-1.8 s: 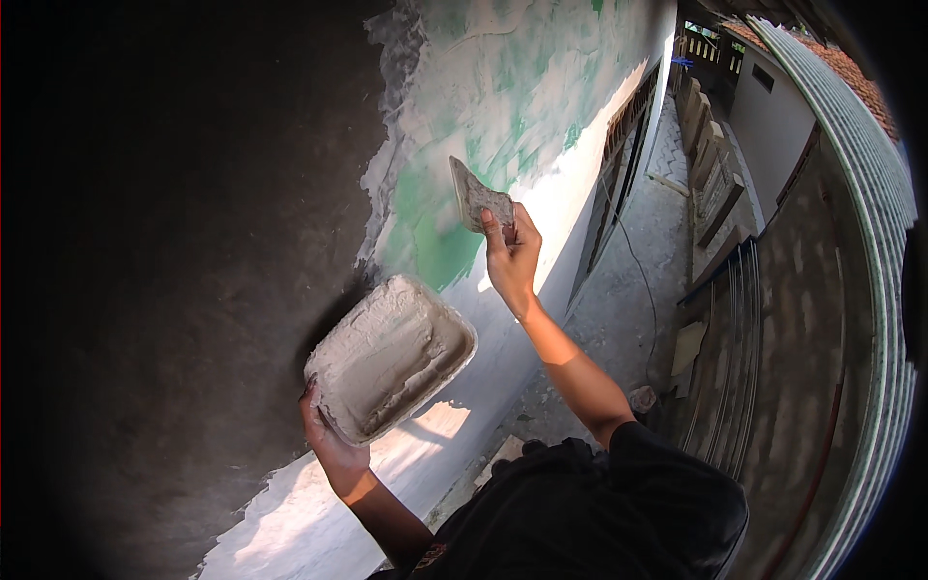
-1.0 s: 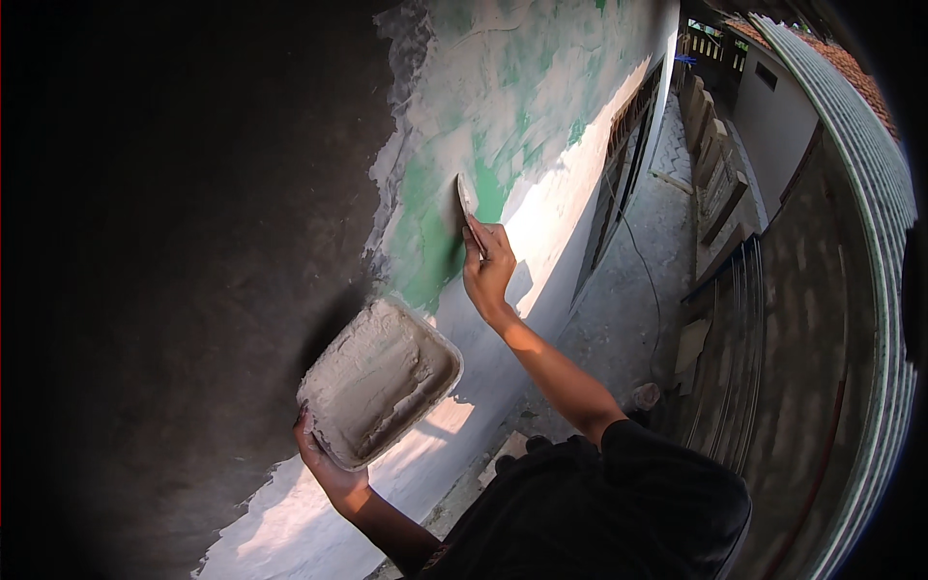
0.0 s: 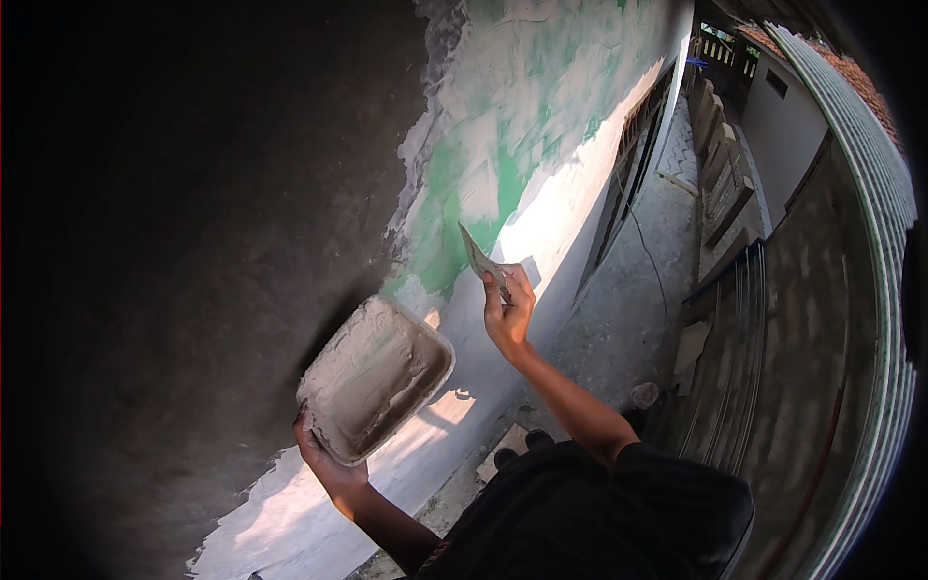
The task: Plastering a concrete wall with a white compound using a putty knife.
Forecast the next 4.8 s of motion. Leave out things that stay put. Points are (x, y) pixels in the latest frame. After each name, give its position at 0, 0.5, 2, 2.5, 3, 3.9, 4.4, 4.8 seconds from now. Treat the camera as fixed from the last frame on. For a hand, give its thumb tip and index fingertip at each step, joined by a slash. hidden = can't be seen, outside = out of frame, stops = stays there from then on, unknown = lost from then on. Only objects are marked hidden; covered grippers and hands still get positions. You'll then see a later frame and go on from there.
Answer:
rectangular plastic tub of plaster: (374, 378) (378, 373) (450, 360) (490, 361) (492, 361) (515, 375) (525, 383) (516, 374)
plaster-coated red putty knife: (484, 264) (474, 246) (542, 241) (514, 289) (516, 292) (484, 293) (490, 280) (505, 323)
left hand: (300, 415)/(311, 388) (302, 406)/(316, 381) (374, 375)/(379, 359) (419, 373)/(420, 356) (432, 377)/(423, 351) (467, 363)/(459, 328) (478, 366)/(479, 339) (454, 367)/(452, 346)
right hand: (488, 274)/(486, 259) (479, 254)/(479, 246) (547, 247)/(548, 238) (532, 288)/(522, 270) (532, 285)/(518, 257) (499, 294)/(511, 289) (502, 279)/(506, 269) (520, 323)/(516, 306)

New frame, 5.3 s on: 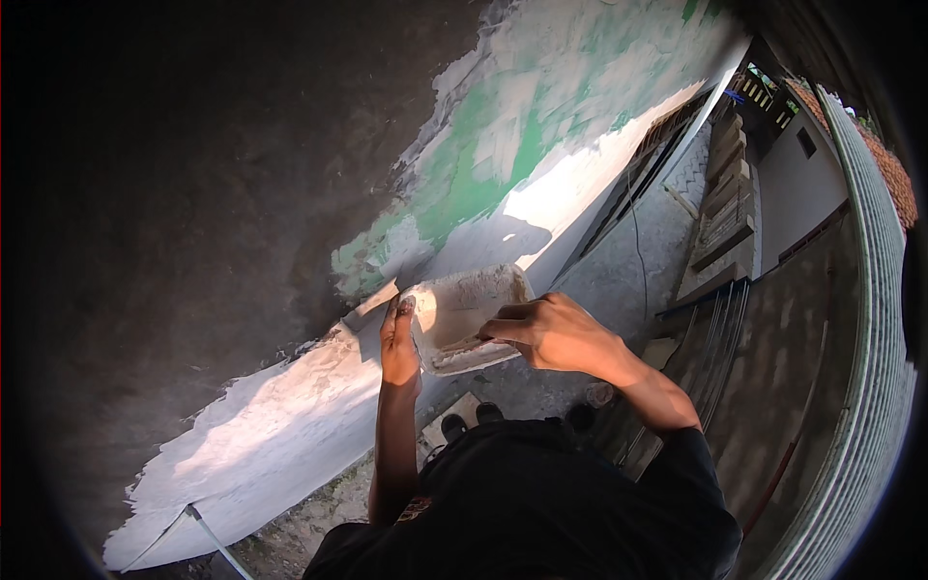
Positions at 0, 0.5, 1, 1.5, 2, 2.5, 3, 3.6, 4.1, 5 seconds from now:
rectangular plastic tub of plaster: (468, 319) (461, 319) (463, 313) (439, 318) (417, 322) (413, 323) (407, 329) (415, 320) (429, 308) (409, 323)
plaster-coated red putty knife: (478, 342) (474, 347) (488, 328) (551, 152) (553, 173) (531, 200) (505, 225) (532, 200) (517, 198) (490, 184)
left hand: (406, 305)/(406, 289) (401, 305)/(403, 291) (403, 304)/(405, 291) (365, 319)/(368, 304) (344, 324)/(346, 307) (341, 324)/(349, 309) (336, 334)/(340, 319) (344, 322)/(351, 308) (360, 310)/(368, 295) (344, 329)/(348, 314)
right hand: (524, 339)/(487, 331) (512, 341)/(481, 331) (505, 325)/(493, 307) (550, 163)/(548, 174) (544, 189)/(543, 188) (530, 211)/(527, 211) (508, 236)/(505, 238) (535, 210)/(530, 211) (522, 210)/(520, 209) (488, 215)/(494, 185)

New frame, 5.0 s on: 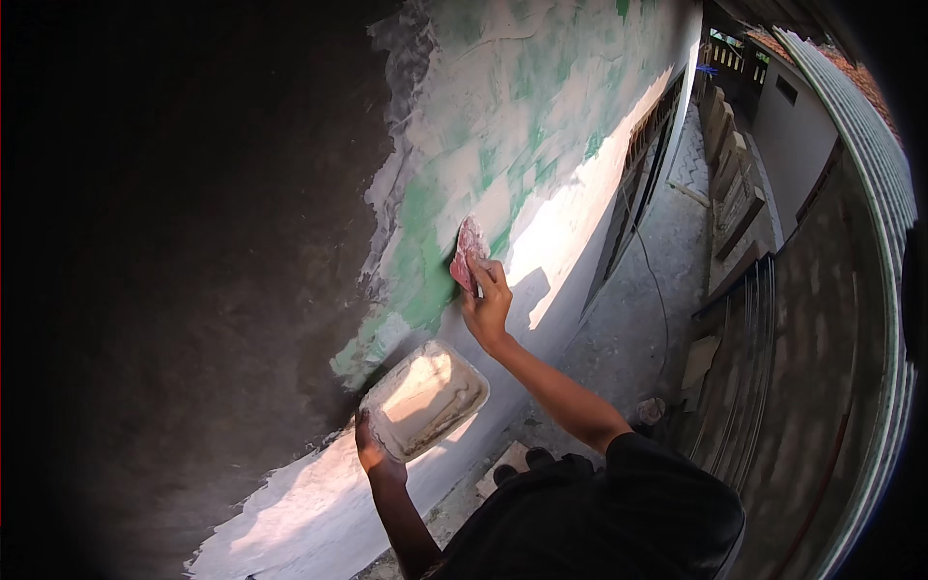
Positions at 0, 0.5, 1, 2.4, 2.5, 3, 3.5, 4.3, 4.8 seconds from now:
rectangular plastic tub of plaster: (423, 400) (422, 423) (408, 436) (404, 438) (407, 440) (403, 448) (416, 438) (454, 404) (467, 404)
plaster-coated red putty knife: (468, 255) (529, 201) (439, 292) (460, 222) (491, 191) (512, 235) (456, 310) (453, 436) (473, 430)
left hand: (363, 416)/(367, 400) (357, 433)/(360, 415) (343, 444)/(349, 426) (341, 443)/(346, 426) (344, 445)/(350, 427) (339, 452)/(346, 432) (353, 436)/(363, 420) (398, 404)/(406, 393) (409, 409)/(412, 396)
right hand: (474, 285)/(471, 257) (525, 216)/(526, 215) (450, 298)/(448, 295) (462, 237)/(461, 228) (480, 215)/(480, 207) (509, 248)/(508, 252) (459, 322)/(462, 307) (474, 420)/(459, 410) (503, 419)/(479, 411)

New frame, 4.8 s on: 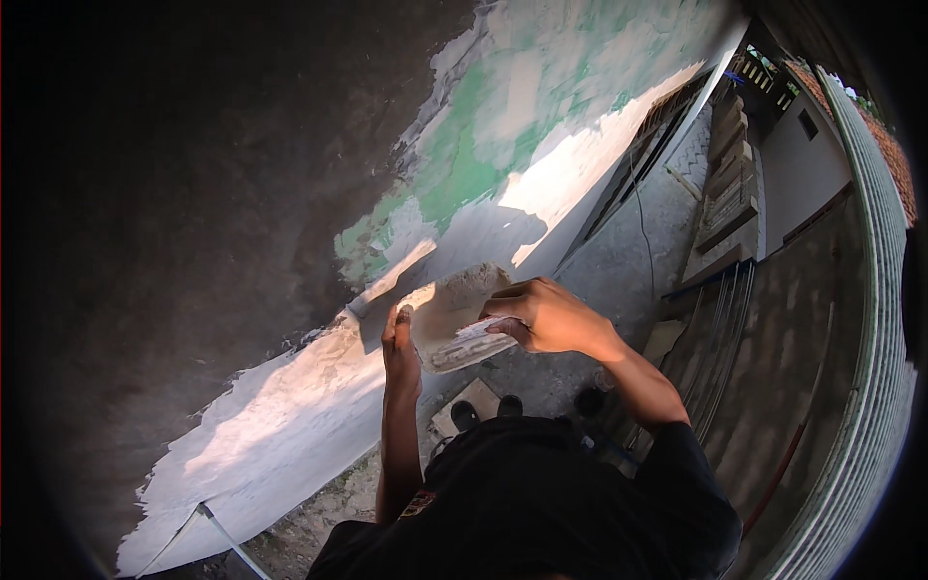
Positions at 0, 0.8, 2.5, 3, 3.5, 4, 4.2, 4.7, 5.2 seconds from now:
rectangular plastic tub of plaster: (461, 316) (415, 319) (440, 319) (438, 323) (439, 325) (438, 322) (440, 326) (445, 318) (424, 326)
plaster-coated red putty knife: (476, 339) (548, 147) (554, 139) (570, 148) (565, 138) (571, 144) (560, 135) (540, 160) (513, 192)
left hand: (401, 312)/(402, 301) (348, 337)/(354, 318) (381, 333)/(388, 314) (383, 342)/(389, 323) (383, 343)/(388, 324) (382, 343)/(385, 324) (382, 346)/(385, 329) (386, 337)/(392, 318) (368, 350)/(374, 333)
right hand: (508, 331)/(486, 318) (542, 158)/(540, 165) (543, 154)/(550, 148) (565, 151)/(560, 157) (556, 150)/(560, 146) (566, 155)/(565, 159) (556, 140)/(557, 150) (534, 175)/(535, 177) (515, 209)/(516, 207)

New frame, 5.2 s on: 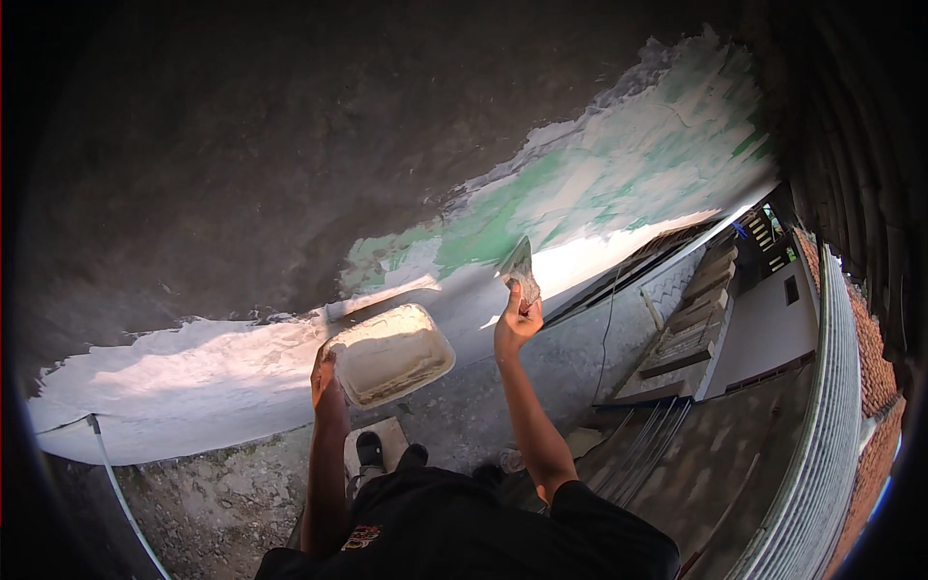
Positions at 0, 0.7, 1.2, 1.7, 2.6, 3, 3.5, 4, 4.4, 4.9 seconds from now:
rectangular plastic tub of plaster: (389, 355) (384, 353) (363, 350) (340, 363) (354, 349) (408, 376) (390, 378) (374, 382) (404, 372) (377, 384)
plaster-coated red putty knife: (519, 270) (566, 249) (470, 263) (532, 224) (443, 292) (441, 384) (642, 246) (609, 220) (543, 242) (552, 245)
left hand: (328, 354)/(338, 340) (327, 348)/(339, 332) (302, 343)/(314, 329) (280, 359)/(290, 344) (293, 335)/(307, 320) (355, 344)/(356, 331) (332, 360)/(335, 345) (316, 367)/(327, 354) (346, 351)/(352, 340) (316, 373)/(320, 357)
right hand: (515, 285)/(515, 284) (550, 257)/(545, 266) (467, 279)/(473, 270) (513, 239)/(532, 224) (452, 305)/(452, 298) (451, 388)/(457, 378) (635, 254)/(637, 258) (603, 233)/(610, 228) (546, 259)/(551, 250) (548, 264)/(549, 262)

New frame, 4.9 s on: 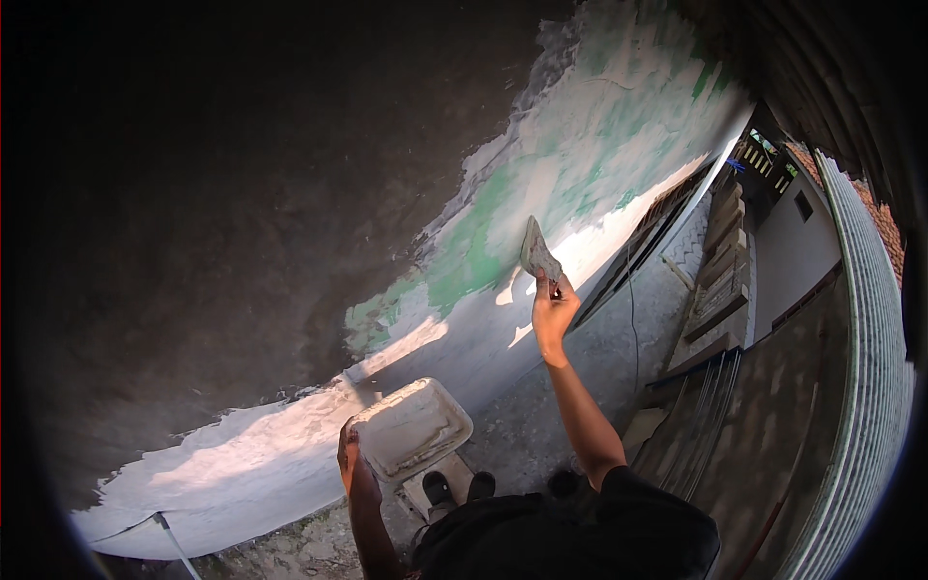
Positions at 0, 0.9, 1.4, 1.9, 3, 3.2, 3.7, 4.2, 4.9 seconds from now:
rectangular plastic tub of plaster: (412, 431) (400, 443) (388, 444) (387, 445) (381, 452) (382, 446) (388, 445) (390, 436) (426, 416)
plaster-coated red putty knife: (538, 254) (460, 293) (502, 295) (473, 319) (418, 346) (473, 322) (470, 320) (444, 314) (422, 416)
left hand: (352, 434)/(354, 419) (340, 437)/(347, 420) (326, 435)/(332, 417) (327, 437)/(331, 418) (314, 448)/(318, 428) (315, 445)/(319, 426) (322, 440)/(327, 422) (329, 431)/(334, 414) (365, 413)/(368, 394)
right hand: (540, 273)/(540, 270) (444, 323)/(454, 299) (494, 316)/(492, 323) (466, 343)/(467, 335) (426, 364)/(424, 353) (460, 341)/(464, 331) (468, 340)/(468, 340) (447, 332)/(449, 327) (436, 423)/(429, 408)

